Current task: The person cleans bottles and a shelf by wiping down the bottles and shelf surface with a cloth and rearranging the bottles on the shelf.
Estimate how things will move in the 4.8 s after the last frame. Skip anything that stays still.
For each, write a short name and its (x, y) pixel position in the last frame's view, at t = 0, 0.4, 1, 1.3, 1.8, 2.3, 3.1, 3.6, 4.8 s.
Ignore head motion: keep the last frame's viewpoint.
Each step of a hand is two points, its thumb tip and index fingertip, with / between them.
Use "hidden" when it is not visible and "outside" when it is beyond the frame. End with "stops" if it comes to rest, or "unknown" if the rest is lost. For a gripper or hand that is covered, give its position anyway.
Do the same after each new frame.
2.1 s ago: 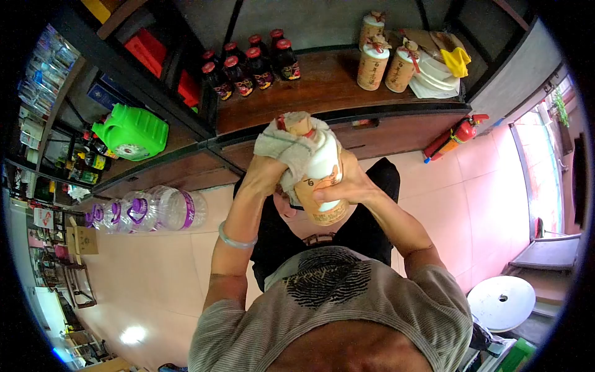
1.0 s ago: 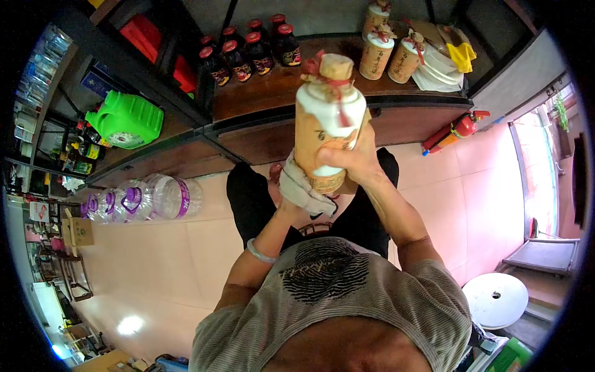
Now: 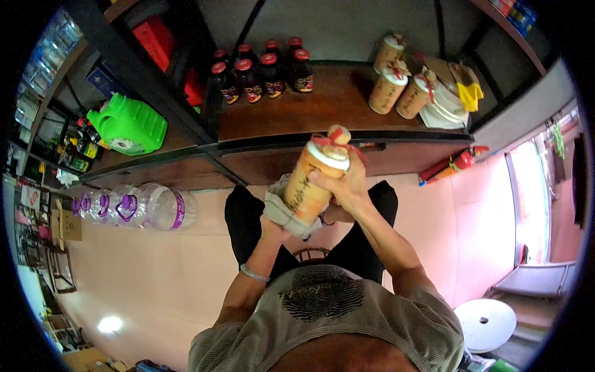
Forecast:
white liquor bottle with tan label and red ribbon: (315, 180) (318, 145) (373, 110) (351, 102) (311, 95) stops
white liquor bottle with tan label and red ribbon: (389, 52) (389, 52) (389, 52) (389, 52) (389, 52) (387, 55) (379, 44) (381, 48) (317, 203)
pale checked cloth: (286, 212) (296, 200) (286, 190) (289, 189) (281, 205) (279, 167) (274, 176) (273, 199) (281, 234)
left hand: (270, 191)/(291, 181) (277, 182)/(292, 177) (255, 176)/(279, 165) (258, 174)/(280, 163) (270, 172)/(290, 164) (280, 149)/(292, 144) (285, 153)/(291, 145) (288, 190)/(290, 172) (293, 207)/(293, 195)
right hand: (310, 174)/(325, 149) (311, 131)/(328, 111) (363, 102)/(389, 93) (340, 99)/(365, 87) (304, 108)/(335, 75) (394, 45)/(397, 40) (374, 41)/(382, 29) (384, 54)/(400, 16) (296, 238)/(284, 197)

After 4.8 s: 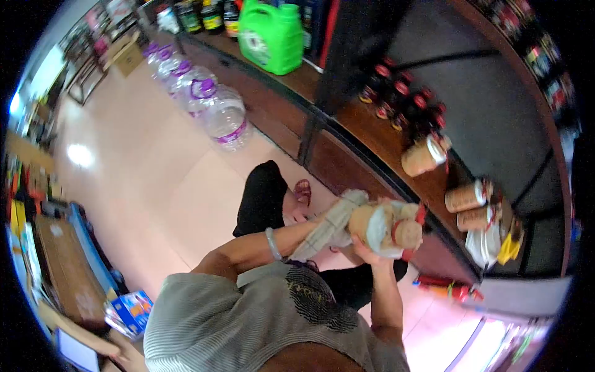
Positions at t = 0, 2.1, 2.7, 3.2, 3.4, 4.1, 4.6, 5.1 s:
white liquor bottle with tan label and red ribbon: (381, 228) (406, 253) (415, 250) (396, 278) (402, 280) (442, 267) (416, 228) (412, 223)
pale checked cloth: (333, 226) (408, 223) (392, 239) (408, 263) (423, 250) (389, 264) (367, 248) (355, 209)
left hand: (363, 215)/(367, 207) (409, 225)/(415, 200) (429, 230)/(427, 199) (424, 241)/(426, 201) (420, 244)/(423, 203) (398, 292)/(421, 256) (389, 239)/(395, 217) (362, 219)/(374, 211)
right hand: (346, 239)/(373, 204) (393, 276)/(432, 267) (398, 271)/(437, 260) (405, 319)/(412, 269) (398, 318)/(429, 271) (446, 281)/(460, 248) (416, 258)/(444, 229) (418, 222)/(430, 211)

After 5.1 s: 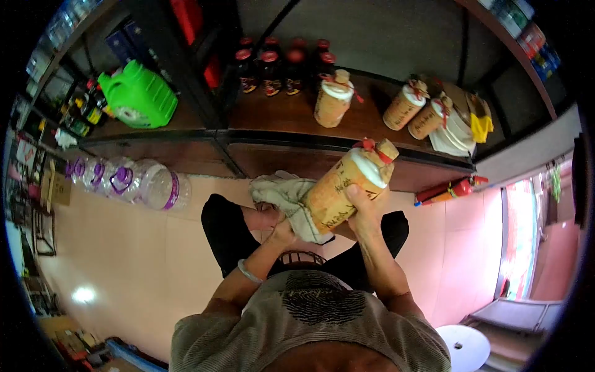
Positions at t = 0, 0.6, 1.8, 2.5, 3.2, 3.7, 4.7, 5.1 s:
white liquor bottle with tan label and red ribbon: (333, 100) (333, 100) (333, 100) (333, 100) (359, 92) (378, 92) stops
white liquor bottle with tan label and red ribbon: (346, 189) (350, 164) (374, 77) (386, 71) stops
pale checked cloth: (290, 205) (303, 220) (275, 196) (280, 181) (290, 208) (303, 207) (322, 233) (350, 208)
left hand: (300, 210)/(312, 192) (282, 187)/(307, 191) (292, 198)/(288, 178) (310, 185)/(303, 163) (314, 210)/(308, 187) (326, 210)/(321, 189) (293, 225)/(285, 203) (361, 214)/(362, 195)
right hand: (348, 187)/(360, 161) (356, 159)/(373, 139) (361, 71)/(390, 72) (368, 94)/(376, 84) (345, 106)/(370, 96) (353, 110)/(375, 111) (353, 209)/(342, 196) (310, 209)/(317, 202)

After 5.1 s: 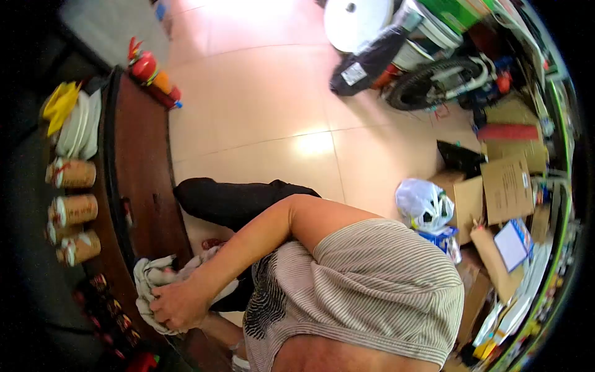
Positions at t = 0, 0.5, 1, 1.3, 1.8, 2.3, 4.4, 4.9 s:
pale checked cloth: (163, 286) (146, 233) (160, 196) (188, 139) (263, 77) (422, 80) hidden hidden
left hand: (160, 281)/(149, 274) (174, 199)/(161, 187) (199, 149)/(185, 135) (230, 108)/(217, 94) (272, 54)/(260, 37) (426, 79)/(423, 58) unknown
right hand: (179, 327)/(172, 321) (196, 245)/(188, 234) (319, 175)/(319, 172) (326, 201)/(329, 198) (346, 204)/(348, 202) (363, 188)/(364, 190) (390, 128)/(394, 133) (387, 135)/(389, 139)

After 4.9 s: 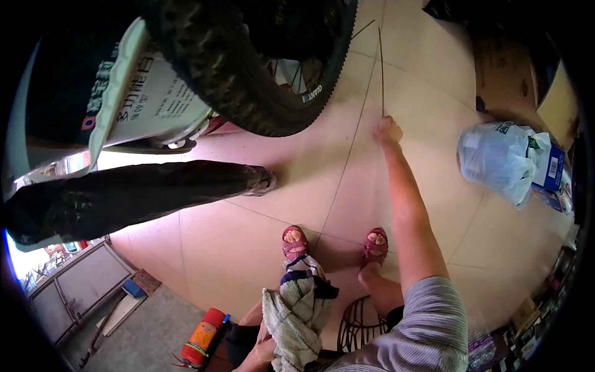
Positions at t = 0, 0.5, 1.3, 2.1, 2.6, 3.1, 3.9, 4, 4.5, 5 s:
thin metal rod: (382, 74) (419, 150) (309, 364) hidden hidden hidden hidden hidden hidden hidden
right hand: (376, 124)/(385, 123) (411, 201)/(414, 197) (357, 367)/(355, 359) outside outside outside outside outside outside outside

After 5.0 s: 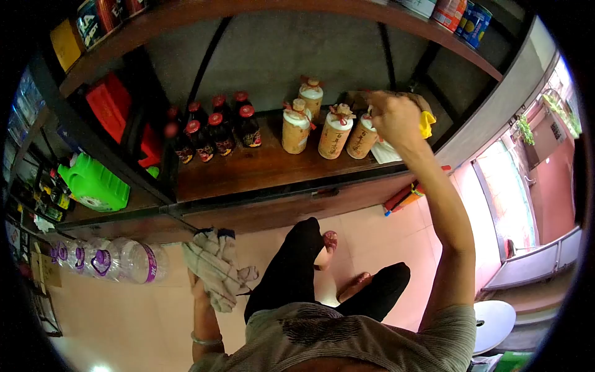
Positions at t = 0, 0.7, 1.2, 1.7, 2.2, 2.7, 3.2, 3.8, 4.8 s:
pale checked cloth: (216, 266) (211, 264) (222, 267) (260, 249) (335, 229) (312, 280) (307, 283) (263, 257) (250, 249)
thin metal rod: hidden hidden (482, 190) (372, 347) outside hidden hidden hidden hidden
left hand: (206, 272)/(199, 246) (196, 267)/(192, 244) (206, 268)/(204, 243) (261, 241)/(257, 208) (344, 230)/(346, 200) (319, 279)/(326, 251) (291, 306)/(313, 272) (204, 280)/(223, 262) (176, 269)/(196, 242)
right hand: (380, 108)/(376, 98) (456, 113)/(456, 112) (474, 205)/(474, 202) (356, 366)/(354, 366) outside (399, 344)/(400, 343) (354, 290)/(336, 267) (336, 182)/(321, 191) (334, 222)/(334, 222)

